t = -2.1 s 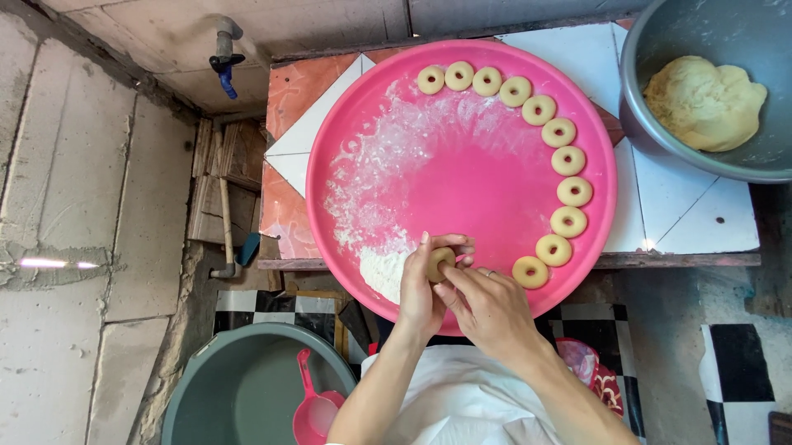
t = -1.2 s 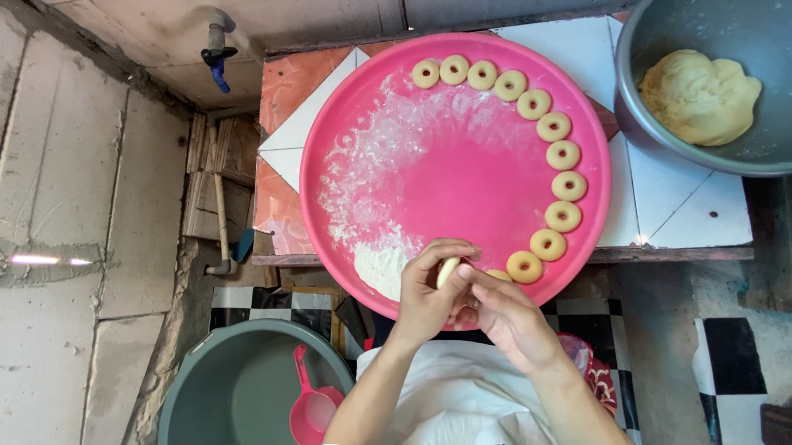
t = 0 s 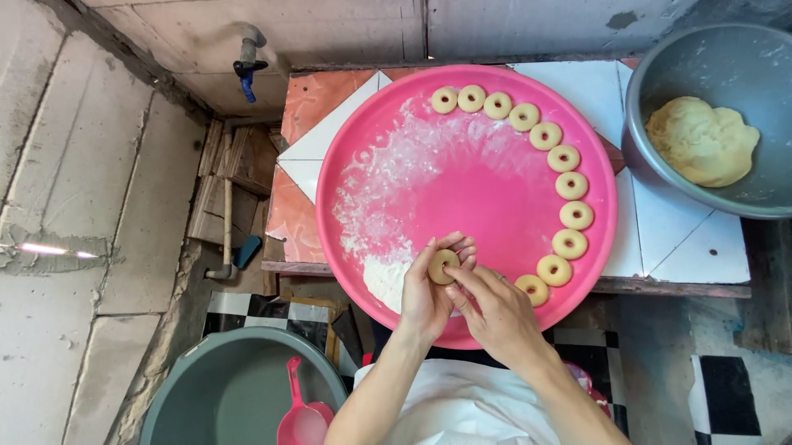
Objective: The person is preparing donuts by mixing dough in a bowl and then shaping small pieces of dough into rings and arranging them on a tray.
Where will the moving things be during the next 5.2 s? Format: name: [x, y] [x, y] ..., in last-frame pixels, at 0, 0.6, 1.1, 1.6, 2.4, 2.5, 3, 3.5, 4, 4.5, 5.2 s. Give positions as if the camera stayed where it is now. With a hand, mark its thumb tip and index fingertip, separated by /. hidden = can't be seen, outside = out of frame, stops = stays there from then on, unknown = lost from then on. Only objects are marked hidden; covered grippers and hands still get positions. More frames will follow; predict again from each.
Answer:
raw dough ring: [443, 266] [514, 190] [472, 210] [481, 196] [463, 202] [469, 200] [473, 194] [482, 192] [470, 196] [483, 192] [473, 200]
left hand: [433, 244]/[459, 236] [322, 224]/[330, 216] [295, 211]/[300, 210] stops
right hand: [447, 292]/[444, 272] [510, 213]/[508, 201] [467, 228]/[472, 217] [488, 195]/[485, 199] [464, 218]/[464, 207] [467, 219]/[471, 209] [462, 221]/[473, 203] [497, 191]/[496, 200] [462, 220]/[468, 201] [493, 194]/[488, 193] [483, 210]/[482, 187]

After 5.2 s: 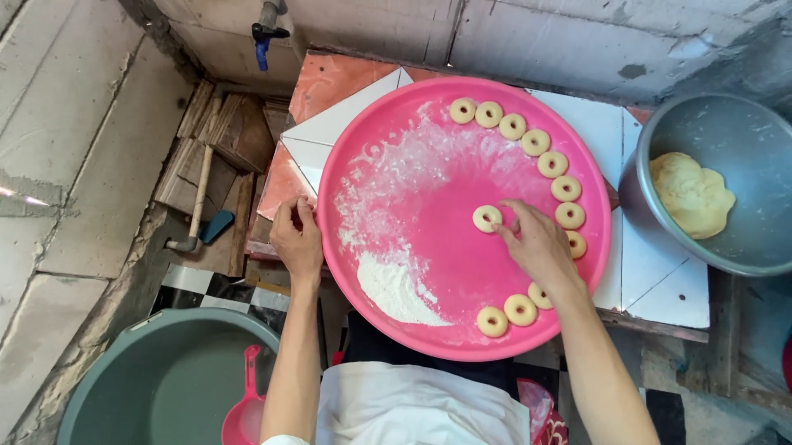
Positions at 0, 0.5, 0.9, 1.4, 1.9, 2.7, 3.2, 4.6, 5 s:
raw dough ring: [488, 219] [488, 215] [530, 193] [482, 219] [529, 202] [457, 262] hidden [490, 219] [554, 196]
left hand: [300, 201]/[307, 200] [301, 202]/[308, 200] [300, 203]/[307, 201] [302, 201]/[309, 199] [302, 199]/[310, 198] [426, 233]/[463, 230] [470, 278]/[500, 256] [307, 191]/[309, 187] [308, 193]/[311, 188]
right hand: [496, 231]/[498, 208] [486, 231]/[489, 218] [505, 208]/[526, 198] [490, 238]/[482, 224] [515, 212]/[530, 203] [476, 257]/[475, 244] [479, 281]/[469, 310] [482, 233]/[487, 225] [535, 211]/[556, 196]

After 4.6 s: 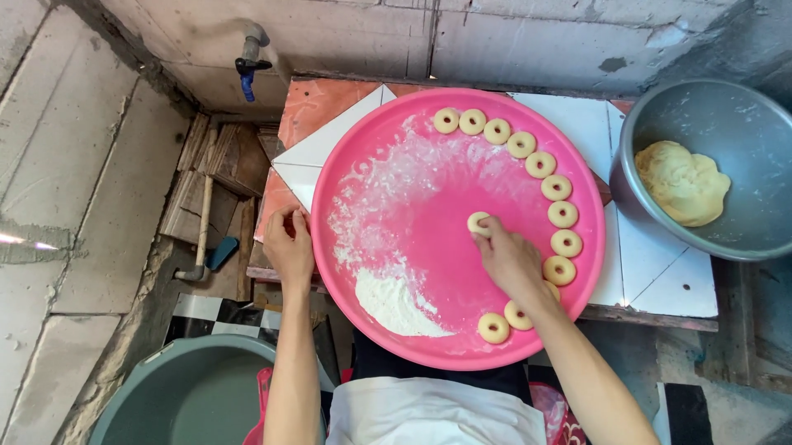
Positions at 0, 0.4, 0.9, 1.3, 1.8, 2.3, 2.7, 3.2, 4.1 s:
raw dough ring: [479, 224] [534, 197] [470, 225] [472, 230] [445, 240] [464, 227] [505, 203] [486, 221] [474, 222]
right hand: [472, 238]/[477, 230] [517, 214]/[536, 197] [476, 247]/[472, 233] [480, 236]/[476, 230] [450, 261]/[453, 243] [465, 235]/[466, 232] [493, 220]/[503, 206] [500, 214]/[497, 223] [478, 247]/[476, 229]

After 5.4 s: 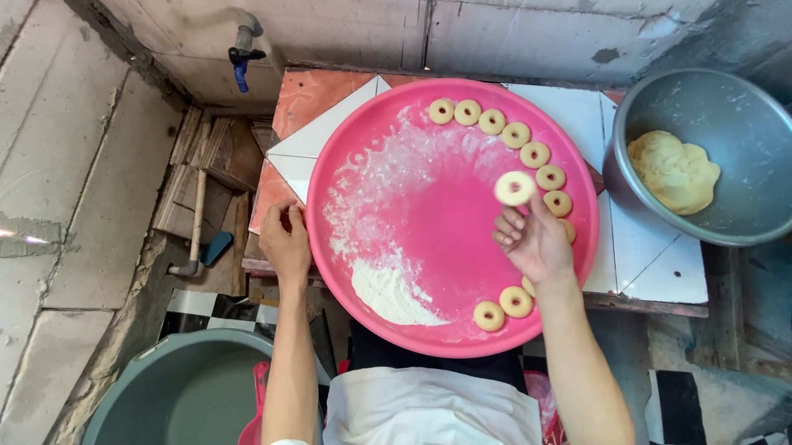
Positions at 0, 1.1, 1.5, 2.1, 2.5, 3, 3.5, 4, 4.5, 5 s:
raw dough ring: [514, 188] [469, 218] [513, 208] [474, 211] [434, 258] [444, 254] [439, 225] [439, 252] [444, 250] [431, 206]
left hand: [293, 208]/[297, 203] [296, 208]/[298, 204] [294, 207]/[297, 204] [292, 207]/[294, 201] [402, 231]/[435, 222] [465, 251]/[460, 235] [449, 220]/[456, 195] [432, 275]/[441, 244] [443, 270]/[457, 246] [438, 225]/[438, 199]
right hand: [532, 190]/[520, 201] [467, 233]/[473, 223] [533, 218]/[515, 215] [470, 226]/[475, 219] [456, 270]/[458, 247] [488, 279]/[486, 256] [607, 247]/[608, 237] [613, 256]/[609, 248] [606, 257]/[601, 249] [603, 259]/[600, 252]

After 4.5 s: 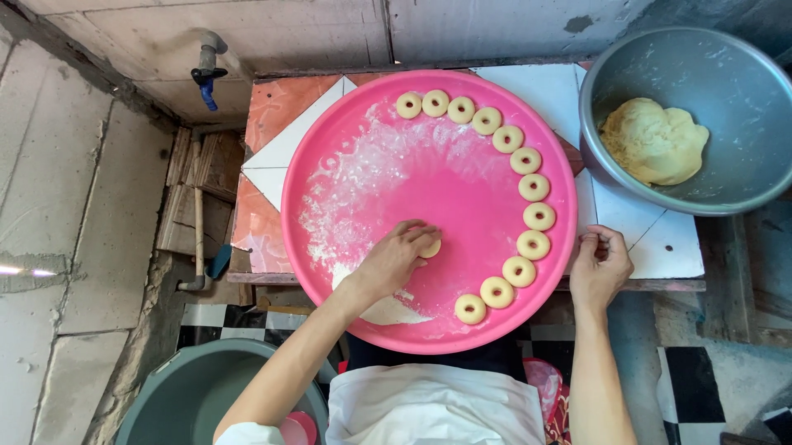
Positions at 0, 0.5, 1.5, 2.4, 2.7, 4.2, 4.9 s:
raw dough ring: [428, 245] [413, 202] [384, 113] stops
large lump of yellow dough: [653, 142] [653, 142] [653, 142] [653, 142] [653, 142] [676, 137] [638, 144]
left hand: [426, 266]/[438, 240] [419, 220]/[416, 194] [386, 123]/[371, 105] [410, 237]/[402, 205] [407, 243]/[410, 237] [515, 286]/[517, 264] [634, 149]/[650, 83]
right hand: [594, 237]/[587, 229] [591, 240]/[587, 232] [591, 245]/[586, 235] [420, 233]/[412, 215] [417, 251]/[410, 239] [657, 143]/[663, 121] [642, 183]/[664, 110]

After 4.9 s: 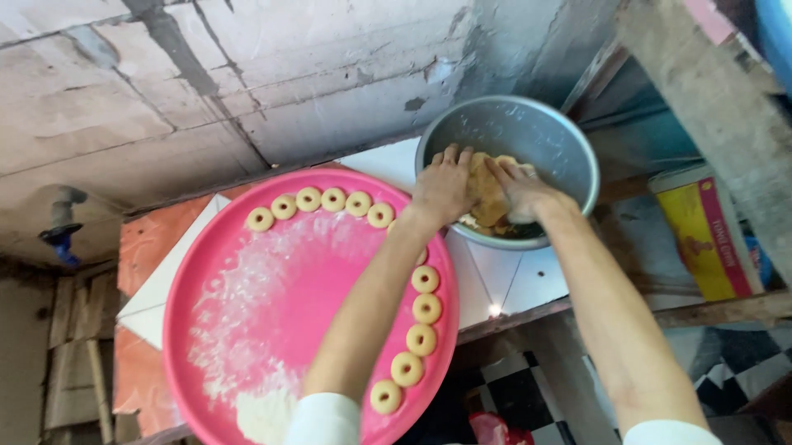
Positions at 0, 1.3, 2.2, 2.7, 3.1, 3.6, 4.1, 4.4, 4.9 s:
large lump of yellow dough: [489, 192] [512, 241] [516, 250] [515, 253] [505, 248] [514, 244] stops
gray mixing bowl: [506, 172] [526, 229] stops
left hand: [479, 202]/[470, 148] [486, 268]/[495, 219] [500, 225]/[504, 217] [508, 217]/[509, 209] [489, 185]/[498, 154] [491, 205]/[494, 175] [497, 206]/[492, 201] [505, 210]/[502, 189] [534, 176]/[509, 203]
right hand: [495, 229]/[490, 165] [498, 280]/[519, 199] [507, 270]/[522, 208] [514, 262]/[529, 216] [502, 262]/[517, 214] [507, 235]/[524, 189] [516, 216]/[504, 197] [515, 209]/[509, 208] [494, 207]/[496, 198]

